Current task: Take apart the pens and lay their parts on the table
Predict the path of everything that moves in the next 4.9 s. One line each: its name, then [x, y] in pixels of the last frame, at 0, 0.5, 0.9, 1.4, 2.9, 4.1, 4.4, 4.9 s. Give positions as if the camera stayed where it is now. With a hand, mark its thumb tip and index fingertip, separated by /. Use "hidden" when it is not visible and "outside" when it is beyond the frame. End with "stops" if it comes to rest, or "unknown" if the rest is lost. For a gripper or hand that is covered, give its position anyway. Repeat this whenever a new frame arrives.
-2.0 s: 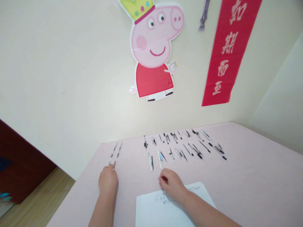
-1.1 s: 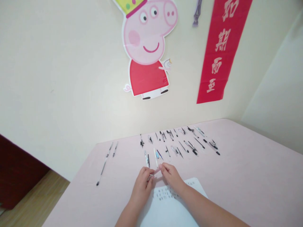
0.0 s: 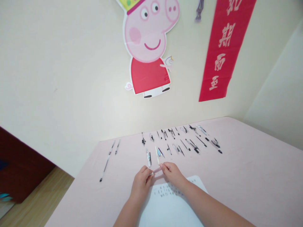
left hand: [153, 174]/[154, 178] [153, 174]/[154, 178] [153, 175]/[154, 179] [152, 174]/[154, 175] [151, 174]/[153, 174] [150, 173]/[152, 173] [150, 173]/[152, 173] [149, 171]/[151, 171]
right hand: [160, 164]/[166, 173] [160, 164]/[166, 173] [159, 165]/[166, 172] [160, 164]/[164, 173] [160, 168]/[163, 173] [159, 170]/[160, 167] [160, 167]/[163, 173] [161, 166]/[162, 165]

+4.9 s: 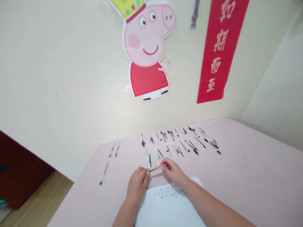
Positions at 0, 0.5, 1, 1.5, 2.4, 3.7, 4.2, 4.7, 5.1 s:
pink pen: [156, 168] [161, 163] [162, 162] [159, 168] [164, 160] [158, 171] [154, 170] [135, 157] [136, 159]
left hand: [149, 173]/[151, 173] [149, 173]/[151, 171] [147, 173]/[150, 171] [150, 174]/[153, 171] [149, 174]/[153, 168] [160, 174]/[160, 171] unknown
right hand: [161, 167]/[161, 167] [165, 161]/[166, 161] [166, 161]/[167, 161] [159, 170]/[160, 167] [166, 158]/[166, 158] [157, 172]/[160, 168] [158, 171]/[158, 165] stops

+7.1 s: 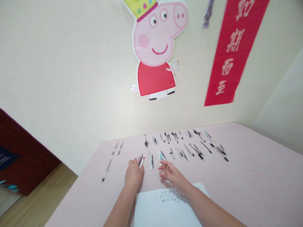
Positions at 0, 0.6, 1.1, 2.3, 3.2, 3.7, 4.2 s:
pink pen: [142, 161] [140, 151] [140, 141] stops
left hand: [141, 165]/[139, 160] [138, 155]/[139, 152] [139, 144]/[139, 144] [158, 179]/[157, 184] [134, 165]/[135, 165] [125, 155]/[124, 150] [126, 151]/[123, 149]
right hand: [161, 173]/[161, 163] [161, 172]/[161, 162] [161, 172]/[161, 162] [160, 177]/[160, 177] [161, 183]/[160, 182] [165, 183]/[158, 182] [166, 183]/[158, 183]

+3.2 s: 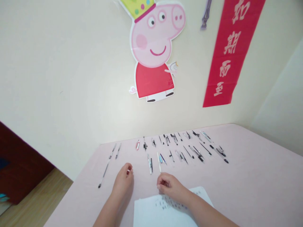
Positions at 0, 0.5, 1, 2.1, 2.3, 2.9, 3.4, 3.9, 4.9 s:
gray translucent pen: [118, 151] [118, 151] [119, 148] [144, 164] [152, 174] [158, 179] [159, 180] stops
left hand: [132, 170]/[133, 170] [123, 159]/[122, 154] [124, 155]/[121, 153] [144, 167]/[142, 162] [152, 176]/[153, 170] [155, 182]/[156, 182] [156, 182]/[156, 182] [155, 182]/[157, 185] [154, 184]/[156, 186]
right hand: [161, 188]/[160, 188] [165, 188]/[157, 188] [166, 188]/[158, 189] [166, 189]/[158, 190] [165, 189]/[158, 188] [164, 171]/[167, 182] [163, 171]/[167, 183] [162, 172]/[168, 185] [162, 174]/[169, 185]

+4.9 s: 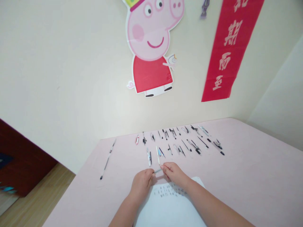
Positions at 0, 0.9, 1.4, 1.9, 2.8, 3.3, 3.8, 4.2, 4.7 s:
left hand: [152, 175]/[154, 177] [152, 172]/[154, 171] stops
right hand: [160, 166]/[167, 176] [161, 163]/[165, 172] [160, 167]/[162, 169] [160, 164]/[164, 173] [161, 163]/[163, 170] [161, 168]/[161, 168] [160, 169]/[159, 165] [161, 164]/[164, 171] [162, 167]/[161, 166]

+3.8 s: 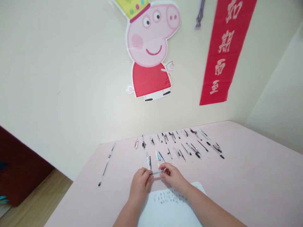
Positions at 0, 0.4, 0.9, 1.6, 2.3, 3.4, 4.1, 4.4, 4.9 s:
right hand: [160, 175]/[159, 170] [161, 168]/[164, 176] [162, 172]/[161, 171] [161, 172]/[160, 172] [164, 169]/[162, 167] [162, 178]/[160, 177] [161, 174]/[160, 170] [163, 171]/[160, 172] [163, 170]/[161, 171]

